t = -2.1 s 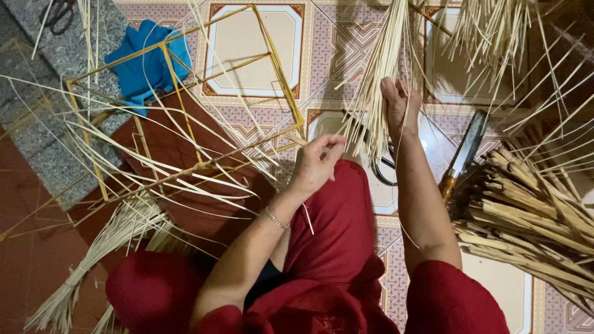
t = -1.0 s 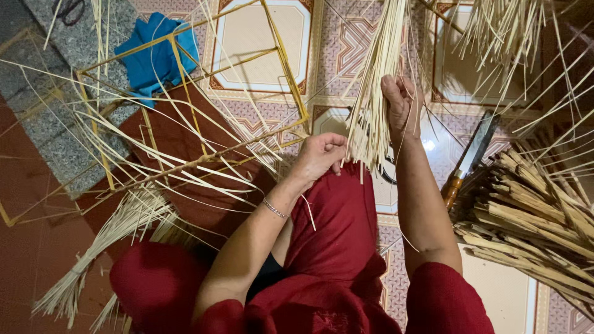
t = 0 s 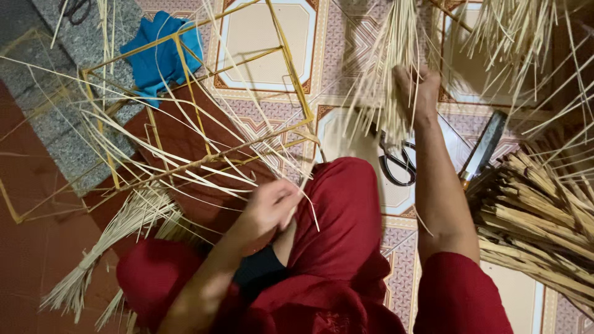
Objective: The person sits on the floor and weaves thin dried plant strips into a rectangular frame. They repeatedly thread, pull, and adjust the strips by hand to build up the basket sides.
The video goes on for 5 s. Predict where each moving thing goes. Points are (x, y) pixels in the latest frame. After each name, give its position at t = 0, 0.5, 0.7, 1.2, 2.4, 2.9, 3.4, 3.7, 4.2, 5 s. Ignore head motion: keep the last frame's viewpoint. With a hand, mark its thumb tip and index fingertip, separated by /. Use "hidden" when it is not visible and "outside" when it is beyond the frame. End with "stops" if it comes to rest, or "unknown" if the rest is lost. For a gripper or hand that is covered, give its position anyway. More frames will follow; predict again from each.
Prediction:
tied bundle of thin pale strips: (392, 63) (389, 56) (318, 89) stops
single thin pale strip: (311, 172) (229, 218) (207, 213) (254, 210) (115, 88) (256, 106) (269, 95) (264, 93) (273, 106) (276, 107)
flat tan binding strip: (310, 139) (310, 139) (310, 139) (310, 139) (303, 148) (312, 151) (334, 134) (298, 109) (291, 90) (299, 158)
left hand: (298, 198)/(300, 201) (193, 289)/(194, 282) (180, 304)/(182, 295) (240, 257)/(238, 249) (170, 110)/(174, 102) (282, 112)/(279, 115) (286, 128)/(288, 119) (285, 123)/(286, 114) (291, 127)/(296, 125) (290, 128)/(293, 128)
right hand: (396, 68)/(399, 72) (415, 93)/(425, 78) (391, 141)/(391, 144) (250, 232)/(240, 222) (308, 155)/(310, 148) (322, 158)/(321, 162) (326, 107)/(316, 116) (319, 97)/(305, 106) (330, 101)/(329, 74) (299, 146)/(298, 135)

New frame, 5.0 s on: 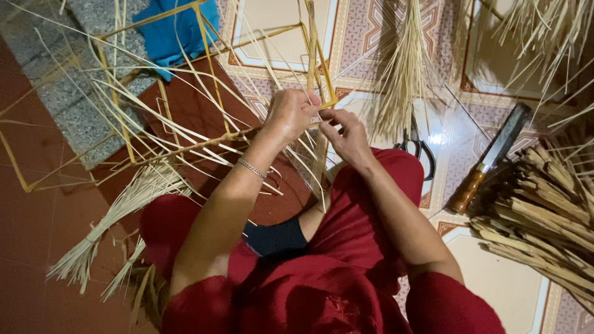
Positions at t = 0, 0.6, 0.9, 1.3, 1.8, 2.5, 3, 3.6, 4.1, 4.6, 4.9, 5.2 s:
flat tan binding strip: (321, 139) (325, 116) (317, 143) (322, 121) (357, 90) (332, 100) (332, 116) (323, 83) (328, 120) (334, 113) (333, 96) (331, 92)
left hand: (315, 108)/(317, 107) (316, 103)/(312, 92) (311, 102)/(311, 101) (316, 104)/(321, 93) (318, 111)/(314, 92) (312, 116)/(319, 106) (322, 113)/(320, 97) (318, 106)/(322, 95) (318, 110)/(314, 121) (332, 110)/(328, 97) (324, 104)/(326, 104) (325, 102)/(326, 102)
right hand: (322, 127)/(322, 115) (322, 120)/(320, 123) (313, 126)/(314, 128) (324, 126)/(324, 127) (343, 93)/(340, 84) (339, 87)/(339, 85) (331, 121)/(337, 122) (334, 69)/(323, 88) (335, 118)/(335, 113) (339, 121)/(340, 115) (332, 100)/(333, 94) (352, 81)/(335, 73)

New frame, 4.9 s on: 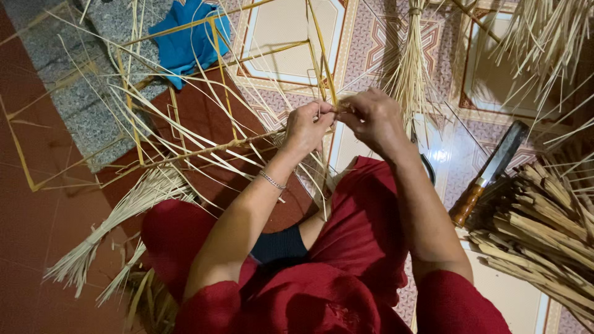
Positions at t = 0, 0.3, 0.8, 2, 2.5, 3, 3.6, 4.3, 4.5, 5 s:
flat tan binding strip: (342, 108) (340, 102) (340, 94) (339, 106) (335, 104) (335, 110) (336, 129) (328, 149) (330, 133) hidden
right hand: (341, 111)/(342, 106) (360, 94)/(345, 86) (354, 79)/(340, 59) (345, 103)/(342, 92) (341, 109)/(362, 102) (352, 111)/(355, 122) (339, 139)/(343, 151) (340, 127)/(335, 143) (330, 127)/(333, 143) (329, 128)/(334, 137)

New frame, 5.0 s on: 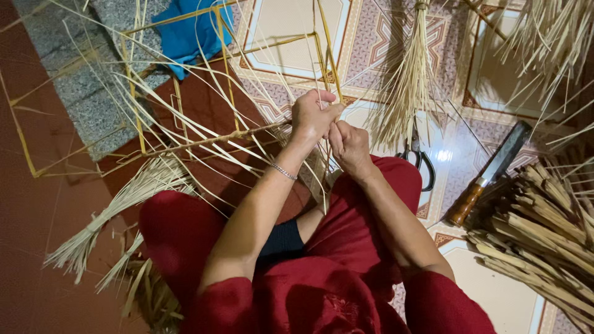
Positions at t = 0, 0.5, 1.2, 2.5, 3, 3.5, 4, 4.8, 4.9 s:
yellow wire basket frame with strips: (232, 76) (225, 68) (215, 106) stops
left hand: (340, 107)/(331, 102) (348, 101)/(334, 100) (231, 124)/(232, 120) (142, 256)/(136, 239) (162, 256)/(158, 237) (217, 203)/(214, 189) (246, 161)/(243, 172) (201, 169)/(193, 164) (210, 164)/(201, 157)
right hand: (331, 125)/(335, 134) (333, 127)/(338, 138) (362, 116)/(357, 127) (342, 130)/(346, 133) (275, 163)/(265, 151) (277, 166)/(278, 164) (274, 169)/(273, 164) (268, 168)/(270, 167) (265, 176)/(267, 173)

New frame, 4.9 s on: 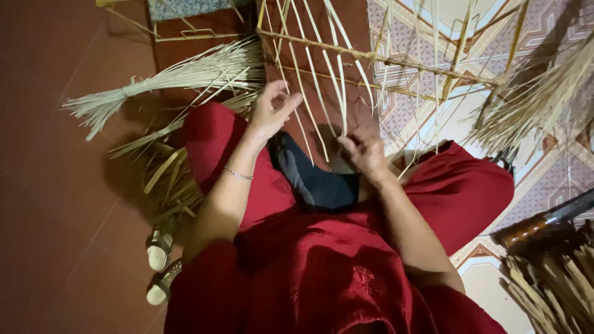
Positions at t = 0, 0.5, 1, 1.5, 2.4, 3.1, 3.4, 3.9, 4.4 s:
yellow wire basket frame with strips: (388, 37) (388, 37) (388, 37) (388, 37) outside outside (402, 4) (402, 1) (376, 14)
left hand: (295, 101)/(286, 89) (293, 90)/(292, 78) (300, 88)/(301, 86) (277, 25)/(251, 8) outside outside outside outside outside
right hand: (341, 139)/(344, 137) (345, 139)/(348, 134) (352, 121)/(353, 123) (376, 124)/(390, 106) (491, 80)/(528, 63) (468, 70)/(499, 39) (442, 60)/(452, 40) (428, 67)/(433, 39) (499, 79)/(510, 66)

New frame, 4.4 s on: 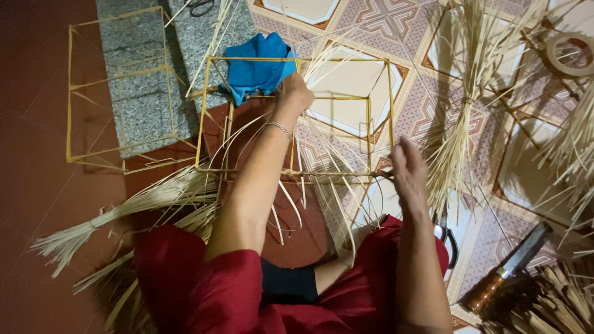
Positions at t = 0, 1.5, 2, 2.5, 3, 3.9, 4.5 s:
yellow wire basket frame with strips: (295, 117) (317, 129) (294, 132) (289, 134) (297, 130) (314, 117) (303, 124)
left hand: (305, 92)/(301, 87) (334, 146)/(354, 129) (290, 141)/(297, 126) (291, 143)/(300, 129) (301, 168)/(304, 157) (324, 148)/(326, 154) (317, 150)/(312, 156)
right hand: (395, 146)/(402, 134) (354, 161)/(356, 152) (346, 171)/(357, 142) (336, 173)/(344, 156) (347, 163)/(345, 144) (305, 176)/(321, 152) (317, 174)/(313, 163)

